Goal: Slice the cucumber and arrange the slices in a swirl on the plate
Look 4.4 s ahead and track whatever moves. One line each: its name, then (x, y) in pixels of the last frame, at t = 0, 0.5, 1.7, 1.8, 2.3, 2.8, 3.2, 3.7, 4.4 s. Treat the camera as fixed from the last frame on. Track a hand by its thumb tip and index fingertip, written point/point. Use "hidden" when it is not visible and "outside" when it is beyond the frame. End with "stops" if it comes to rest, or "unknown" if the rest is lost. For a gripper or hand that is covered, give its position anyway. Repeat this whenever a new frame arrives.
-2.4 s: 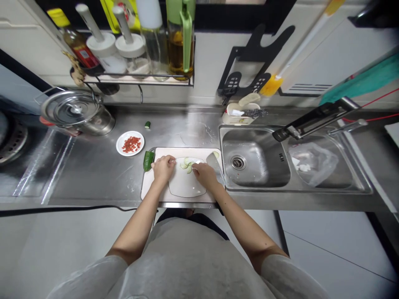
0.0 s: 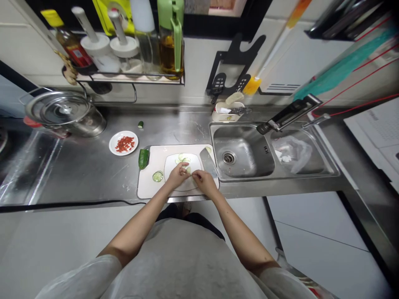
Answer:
left hand: (190, 174)/(189, 165) (191, 170)/(193, 162) (193, 169)/(193, 164) (193, 169)/(193, 164) (193, 168)/(193, 164) (189, 167)/(189, 163) (155, 174)/(154, 170) (154, 178)/(152, 174) (155, 178)/(154, 176)
right hand: (194, 175)/(192, 177) (195, 171)/(195, 173) (197, 176)/(194, 171) (197, 177)/(195, 172) (198, 176)/(196, 172) (204, 171)/(201, 168) (202, 172)/(195, 167) (199, 173)/(193, 168) (198, 172)/(195, 167)

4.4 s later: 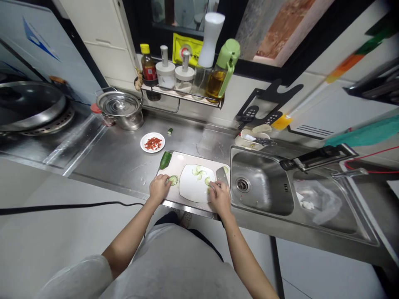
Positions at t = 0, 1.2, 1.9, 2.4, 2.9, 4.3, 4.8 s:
thin cucumber slice: (173, 179) (191, 182) (195, 186) (204, 185) (207, 183) stops
left hand: (170, 181)/(169, 179) (191, 182)/(189, 177) (196, 189)/(194, 178) (205, 190)/(204, 180) (205, 186)/(205, 182) (207, 185)/(208, 186) (205, 189)/(207, 188)
right hand: (212, 188)/(209, 182) (195, 185)/(192, 184) (197, 191)/(195, 192) (206, 190)/(206, 189) (211, 184)/(207, 185) stops

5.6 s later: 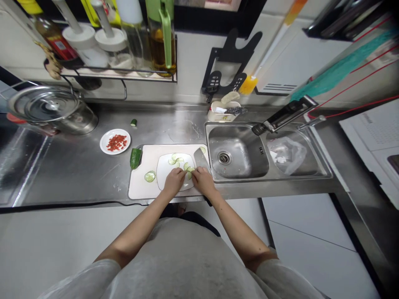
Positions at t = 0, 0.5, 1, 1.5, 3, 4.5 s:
thin cucumber slice: (150, 176) (150, 176) (150, 176) (150, 176) (151, 176) (160, 173)
left hand: (185, 174)/(187, 173) (185, 174)/(188, 173) (168, 178)/(169, 174) (147, 182)/(149, 179) (145, 177)/(146, 175) (161, 174)/(157, 167)
right hand: (193, 175)/(192, 175) (192, 175)/(191, 175) (201, 171)/(197, 170) (204, 172)/(201, 170) (178, 174)/(175, 171) (166, 176)/(165, 176)

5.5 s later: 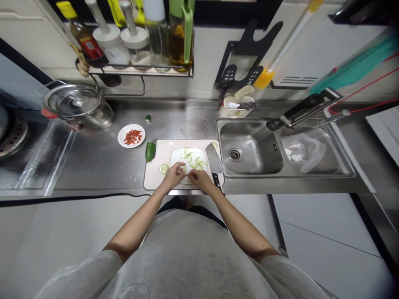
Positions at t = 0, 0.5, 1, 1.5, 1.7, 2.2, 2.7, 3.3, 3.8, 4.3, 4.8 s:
thin cucumber slice: (164, 169) (164, 169) (164, 169) (164, 169) (164, 169) (164, 169) (164, 169) (164, 169) (165, 168) (166, 169) (178, 171)
left hand: (186, 174)/(186, 165) (184, 174)/(188, 168) (185, 173)/(188, 169) (185, 173)/(189, 171) (185, 173)/(188, 171) (186, 173)/(189, 172) (185, 172)/(186, 172) (165, 168)/(164, 166) (162, 170)/(161, 167) (165, 170)/(164, 166) (175, 166)/(173, 165)
right hand: (190, 175)/(189, 177) (191, 175)/(190, 177) (190, 177)/(191, 178) (193, 181)/(191, 177) (191, 180)/(190, 178) (191, 180)/(191, 178) (191, 181)/(191, 179) (197, 178)/(195, 176) (198, 176)/(196, 174) (187, 171)/(183, 168) (184, 166)/(182, 168)

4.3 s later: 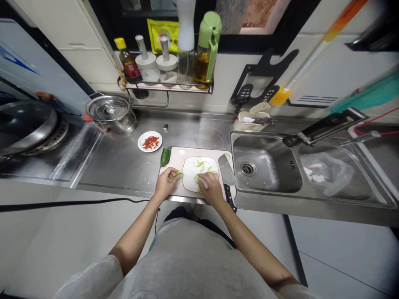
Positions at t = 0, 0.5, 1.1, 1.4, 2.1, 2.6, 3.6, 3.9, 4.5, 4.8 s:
thin cucumber slice: (180, 175) (193, 178) (199, 179) (200, 179) (200, 176) (200, 176) (199, 175) (199, 175) (198, 180) (199, 180)
left hand: (178, 177)/(177, 173) (189, 173)/(186, 173) (195, 172)/(194, 170) (196, 176)/(192, 168) (197, 176)/(190, 164) (198, 175)/(190, 162) (197, 174)/(190, 163) (196, 174)/(189, 163) (194, 185)/(197, 178) (194, 184)/(198, 180)
right hand: (199, 180)/(196, 176) (198, 174)/(195, 176) (201, 175)/(198, 176) (200, 177)/(198, 178) (199, 178)/(198, 180) (199, 178)/(199, 179) (199, 177)/(198, 177) (199, 177)/(198, 178) (201, 183)/(200, 183) (201, 182)/(201, 182)

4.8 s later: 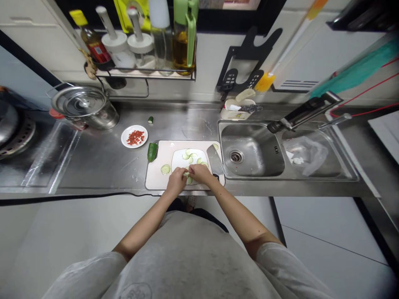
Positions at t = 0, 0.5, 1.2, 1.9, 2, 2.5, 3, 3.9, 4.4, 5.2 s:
left hand: (184, 176)/(188, 172) (184, 174)/(186, 173) (187, 174)/(186, 173) (187, 174)/(186, 173) (187, 173)/(186, 173) (194, 170)/(198, 165) (195, 169)/(199, 168) (177, 161)/(179, 158) (165, 171)/(163, 167) (164, 170)/(161, 168)
right hand: (191, 174)/(191, 174) (195, 170)/(195, 169) (195, 174)/(196, 173) (204, 167)/(201, 164) (204, 167)/(201, 164) (208, 165)/(204, 163) (208, 165)/(204, 164) (217, 168)/(213, 165) (216, 167)/(212, 165) (202, 167)/(198, 165)

